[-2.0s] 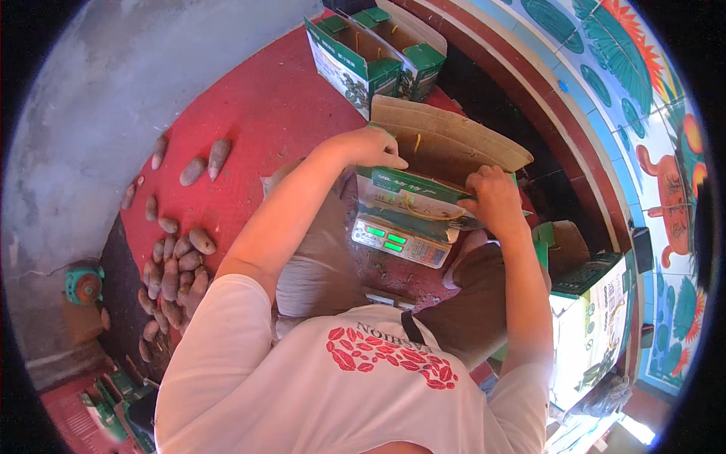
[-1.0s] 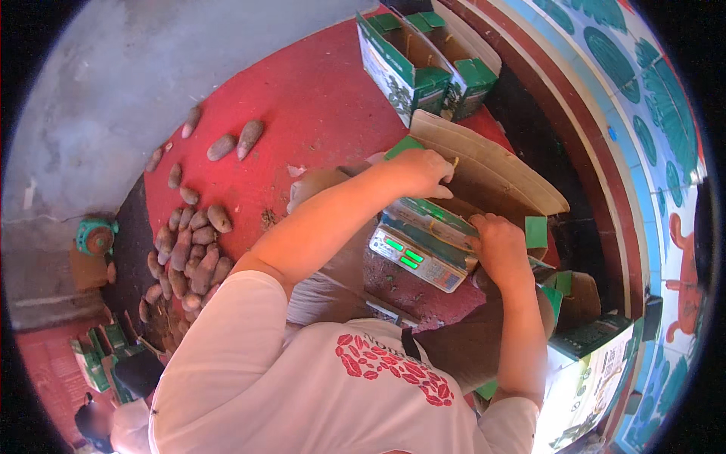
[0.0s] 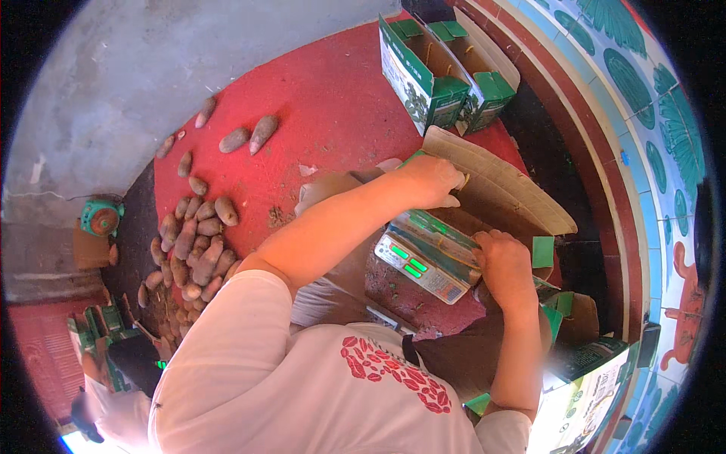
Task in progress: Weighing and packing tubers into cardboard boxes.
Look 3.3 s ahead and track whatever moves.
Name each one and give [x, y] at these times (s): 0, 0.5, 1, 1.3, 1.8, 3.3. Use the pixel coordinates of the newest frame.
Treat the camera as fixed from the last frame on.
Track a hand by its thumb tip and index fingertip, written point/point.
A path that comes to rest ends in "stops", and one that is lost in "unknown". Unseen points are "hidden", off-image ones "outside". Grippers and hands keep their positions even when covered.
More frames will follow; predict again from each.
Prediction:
open green cardboard box: [479, 207] [483, 204] [484, 205] [486, 206] [486, 207] [496, 220]
green and white cardboard box: [579, 397] [579, 397] [579, 397] [579, 397] [579, 397] [563, 400]
right hand: [482, 250]/[484, 247] [481, 252]/[487, 242] [481, 254]/[487, 241] [481, 253]/[486, 239] [483, 255]/[490, 239] [620, 353]/[629, 348]

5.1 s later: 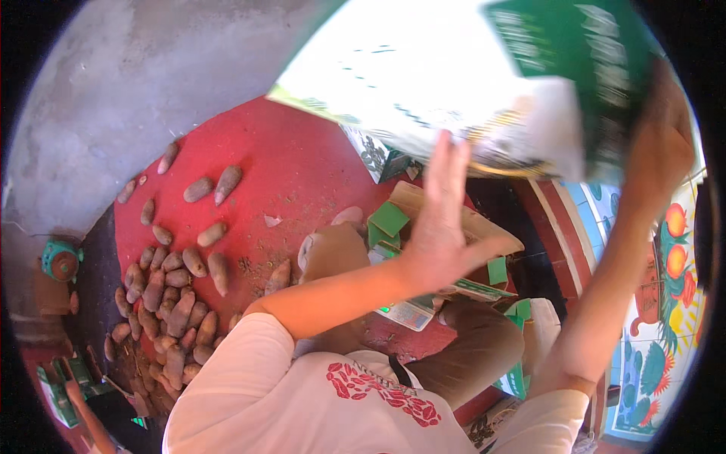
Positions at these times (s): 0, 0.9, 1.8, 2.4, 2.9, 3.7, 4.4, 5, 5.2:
green and white cardboard box: [476, 85] [337, 131] [342, 146] [351, 143] stops
green cardboard box with tubers: [531, 340] [531, 340] [544, 326] [522, 343] [523, 341] [480, 405] [446, 445] stops
pair of green and white cardboard boxes: hidden [550, 404] [550, 404] [550, 404] [550, 404] [550, 404] [550, 404] [536, 410] [535, 410]
left hand: [494, 241]/[453, 146] [325, 178]/[302, 167] [304, 161]/[306, 152] [307, 146]/[295, 135] [339, 154]/[332, 139] [378, 164]/[381, 148] [381, 179]/[388, 163] [403, 185]/[409, 168] [406, 194]/[413, 177]
right hand: [600, 50]/[601, 46] [292, 166]/[294, 153] [531, 290]/[534, 284] [534, 384]/[542, 381] [500, 371]/[511, 368] [445, 445]/[446, 445] outside [515, 436]/[522, 438] [518, 436]/[518, 438]

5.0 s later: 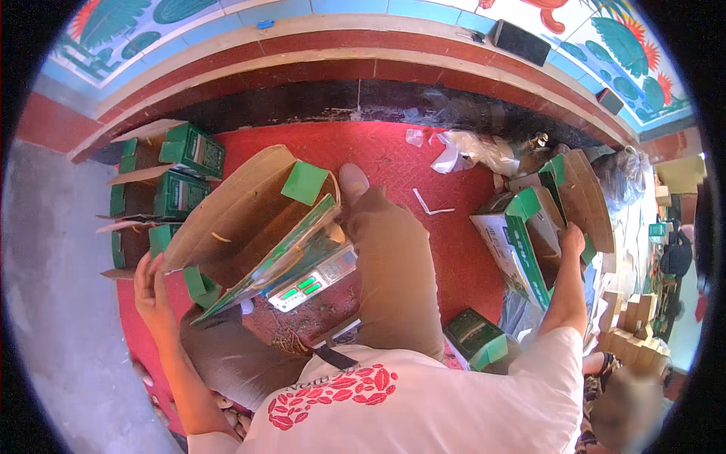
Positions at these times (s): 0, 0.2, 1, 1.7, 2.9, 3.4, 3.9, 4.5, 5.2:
pair of green and white cardboard boxes: [542, 225] [540, 228] [537, 150] [107, 106] [99, 203] [112, 206] stops
large tapered tuber: hidden hidden hidden [209, 383] [209, 383] hidden hidden [252, 353] [254, 353]
left hand: [158, 273]/[149, 255] [168, 270]/[158, 252] [196, 289]/[180, 271] [138, 271]/[73, 255] [131, 262]/[127, 268] [179, 327]/[176, 318] [251, 341]/[250, 338] [281, 351]/[269, 355] [281, 349]/[272, 364]
right hand: [562, 232]/[570, 225] [564, 231]/[566, 231] [638, 191]/[641, 188] unknown

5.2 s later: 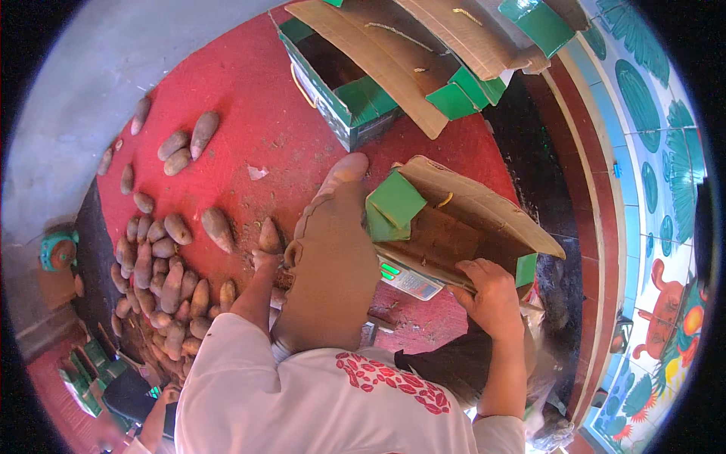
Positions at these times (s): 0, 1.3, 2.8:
large tapered tuber: [270, 237] [587, 360] hidden
left hand: [287, 257]/[260, 253] [417, 221]/[423, 147] [422, 156]/[433, 142]
right hand: [457, 290]/[466, 267] [440, 271]/[448, 260] [442, 265]/[439, 258]

